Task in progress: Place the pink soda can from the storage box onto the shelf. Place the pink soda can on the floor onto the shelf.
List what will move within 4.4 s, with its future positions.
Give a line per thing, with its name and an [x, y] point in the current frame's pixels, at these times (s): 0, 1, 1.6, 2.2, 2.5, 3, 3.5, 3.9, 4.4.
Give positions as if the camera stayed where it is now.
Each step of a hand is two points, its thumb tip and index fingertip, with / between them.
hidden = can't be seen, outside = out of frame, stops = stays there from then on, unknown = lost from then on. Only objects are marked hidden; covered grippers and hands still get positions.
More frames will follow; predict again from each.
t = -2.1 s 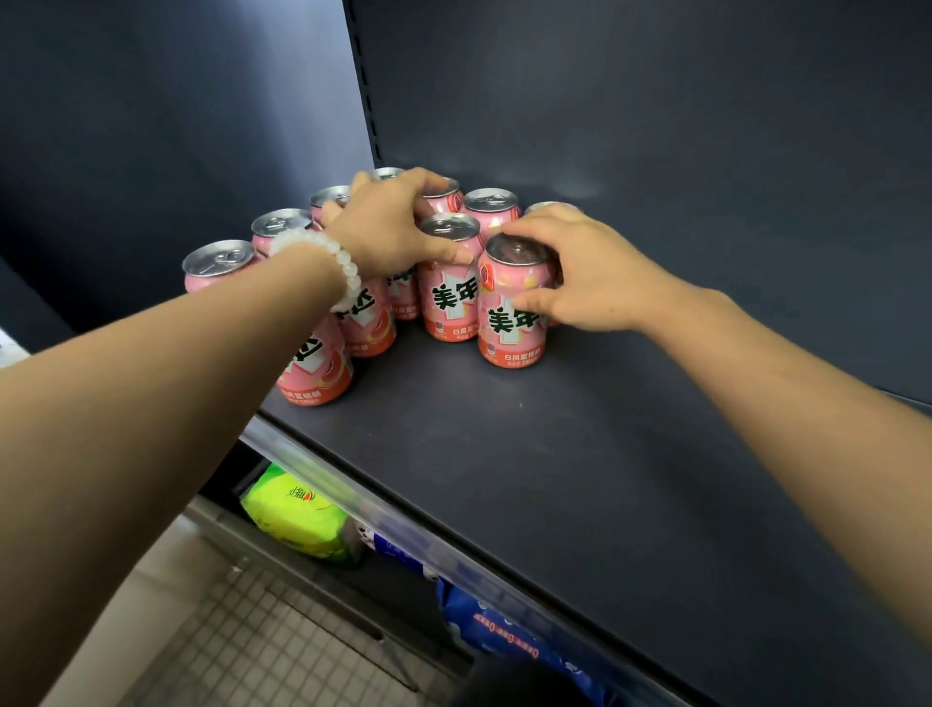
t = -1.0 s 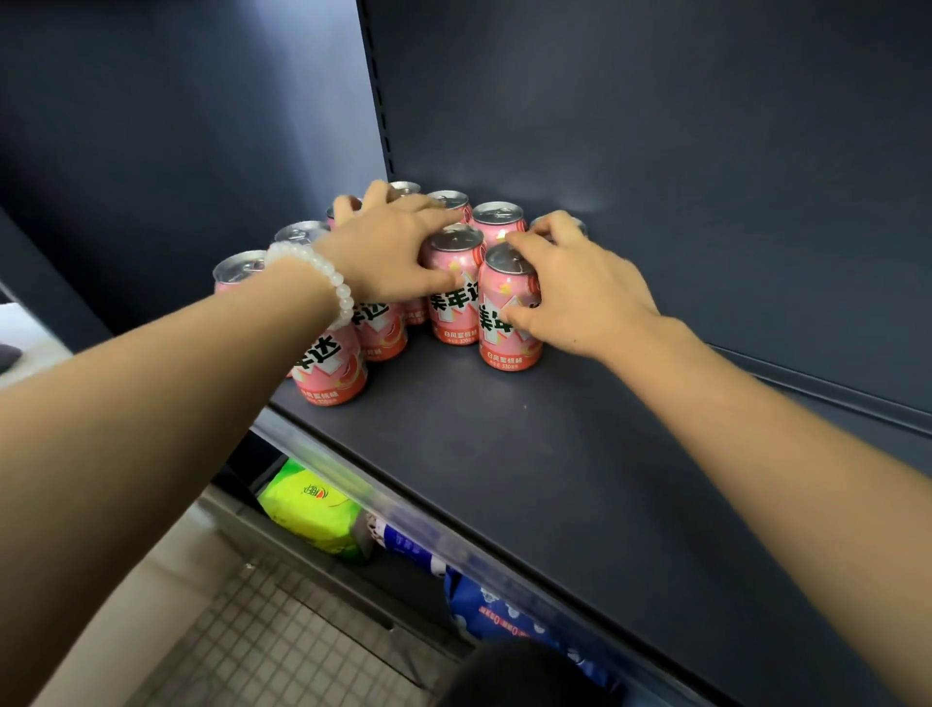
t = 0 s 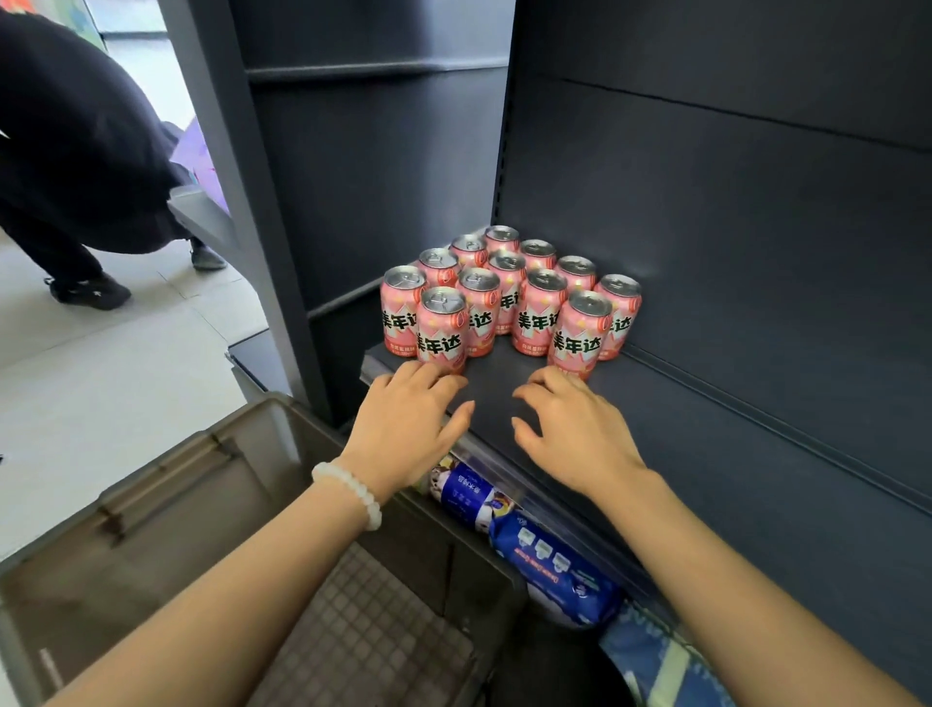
left hand: [473, 400]/[462, 377] [588, 582]/[543, 504] [633, 537]/[590, 487] [882, 583]/[857, 532] outside outside outside outside outside
right hand: [511, 411]/[511, 378] [684, 579]/[677, 506] [706, 558]/[699, 499] outside outside outside outside outside outside

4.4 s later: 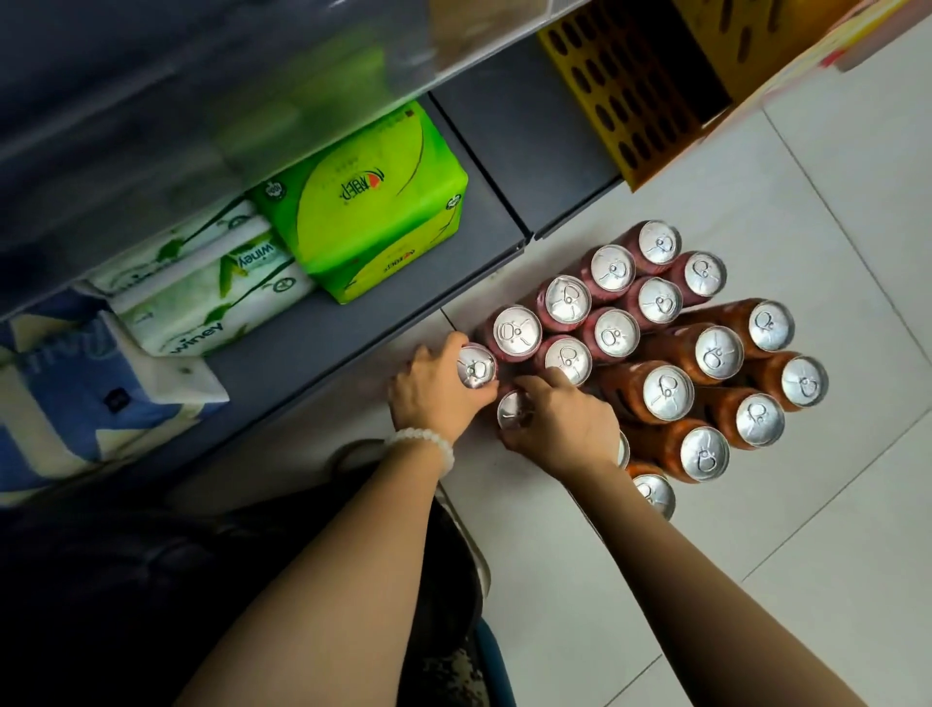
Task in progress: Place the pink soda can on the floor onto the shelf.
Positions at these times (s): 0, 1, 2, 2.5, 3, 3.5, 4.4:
pink soda can: [472, 369] [434, 349] hidden hidden hidden hidden hidden
pink soda can: [513, 411] [546, 367] hidden hidden hidden hidden hidden
pink soda can: [511, 334] hidden hidden hidden hidden hidden [531, 341]
left hand: [495, 384]/[465, 349] [506, 414]/[422, 304] unknown
right hand: [503, 422]/[518, 383] [537, 450]/[537, 334] unknown

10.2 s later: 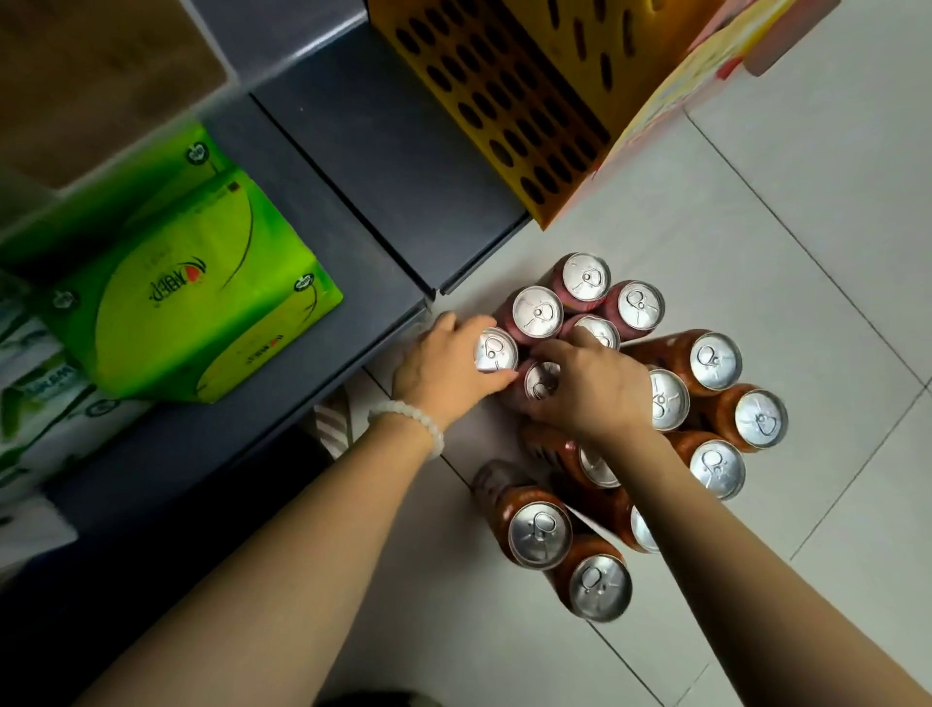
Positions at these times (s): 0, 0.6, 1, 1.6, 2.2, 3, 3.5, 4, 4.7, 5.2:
pink soda can: [491, 354] [481, 412] [448, 448] hidden hidden hidden hidden hidden hidden hidden
pink soda can: [536, 383] [529, 396] [559, 448] hidden hidden hidden hidden hidden hidden hidden
left hand: [512, 371]/[490, 318] [490, 445]/[471, 387] [495, 545]/[464, 427] unknown
right hand: [512, 386]/[533, 352] [514, 413]/[519, 364] [534, 522]/[538, 419] unknown

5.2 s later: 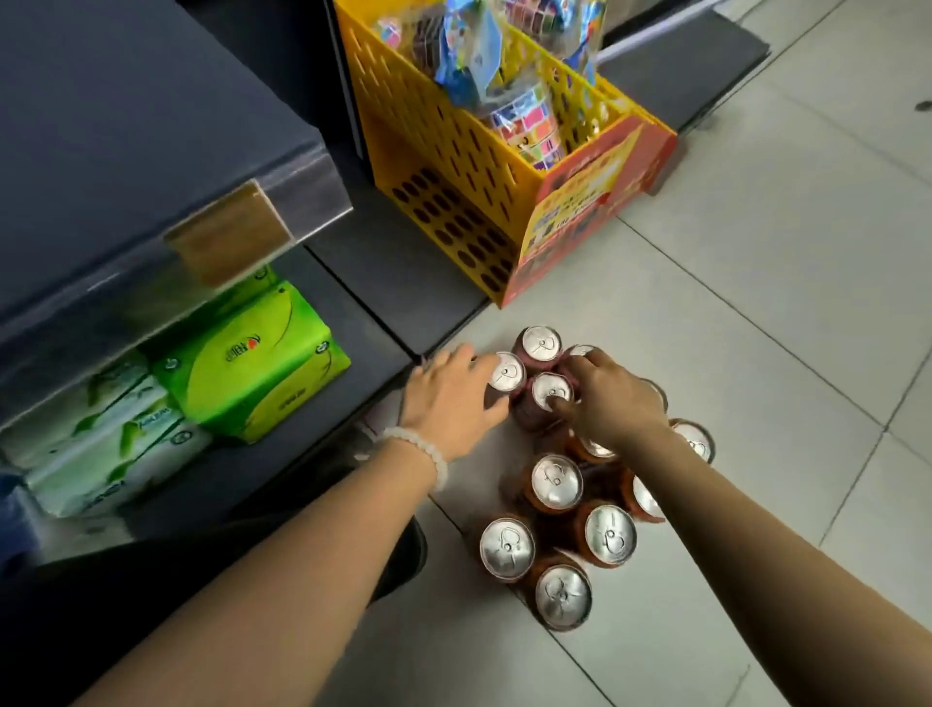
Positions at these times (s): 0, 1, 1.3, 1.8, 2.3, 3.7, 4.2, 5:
pink soda can: [502, 376] [506, 399] [500, 424] [419, 432] outside hidden hidden hidden
pink soda can: [545, 398] [545, 398] [535, 406] [516, 417] hidden hidden hidden hidden
left hand: [509, 391]/[496, 355] [512, 406]/[493, 367] [507, 437]/[493, 391] [466, 442]/[407, 376] unknown
right hand: [549, 396]/[561, 365] [519, 408]/[537, 375] [515, 414]/[532, 380] [481, 450]/[498, 346] unknown

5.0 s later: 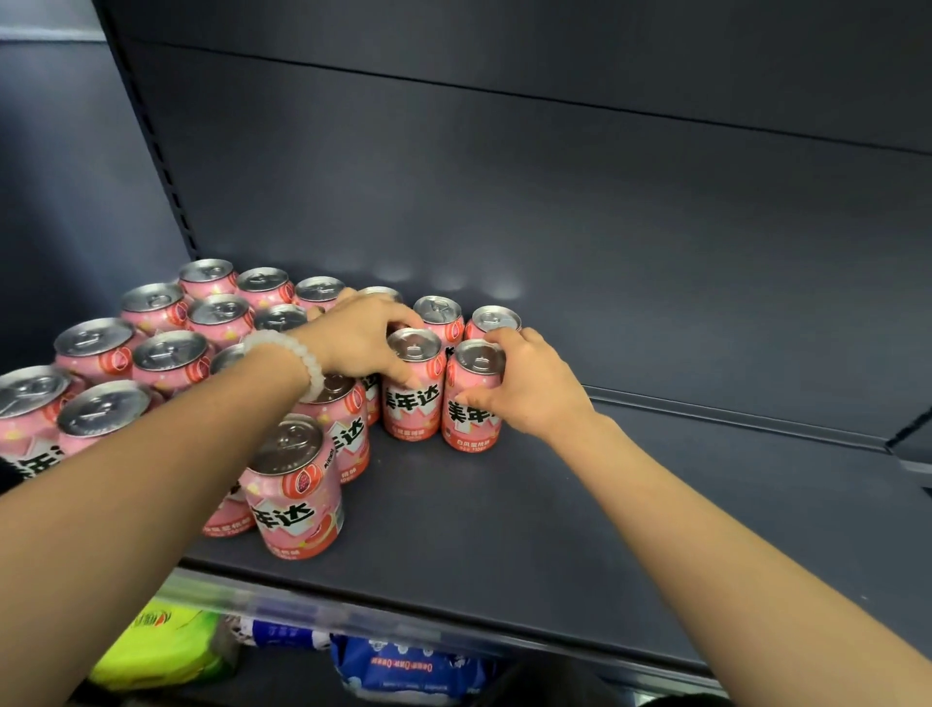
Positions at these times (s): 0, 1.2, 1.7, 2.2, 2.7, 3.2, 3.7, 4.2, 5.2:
pink soda can: outside outside outside outside outside outside outside [931, 688] [401, 434]
pink soda can: outside outside outside outside outside outside outside outside [471, 450]
left hand: [423, 380]/[431, 326] outside outside outside outside outside outside outside [433, 422]/[411, 380]
right hand: [456, 395]/[484, 329] outside outside outside outside outside outside outside [462, 430]/[476, 393]

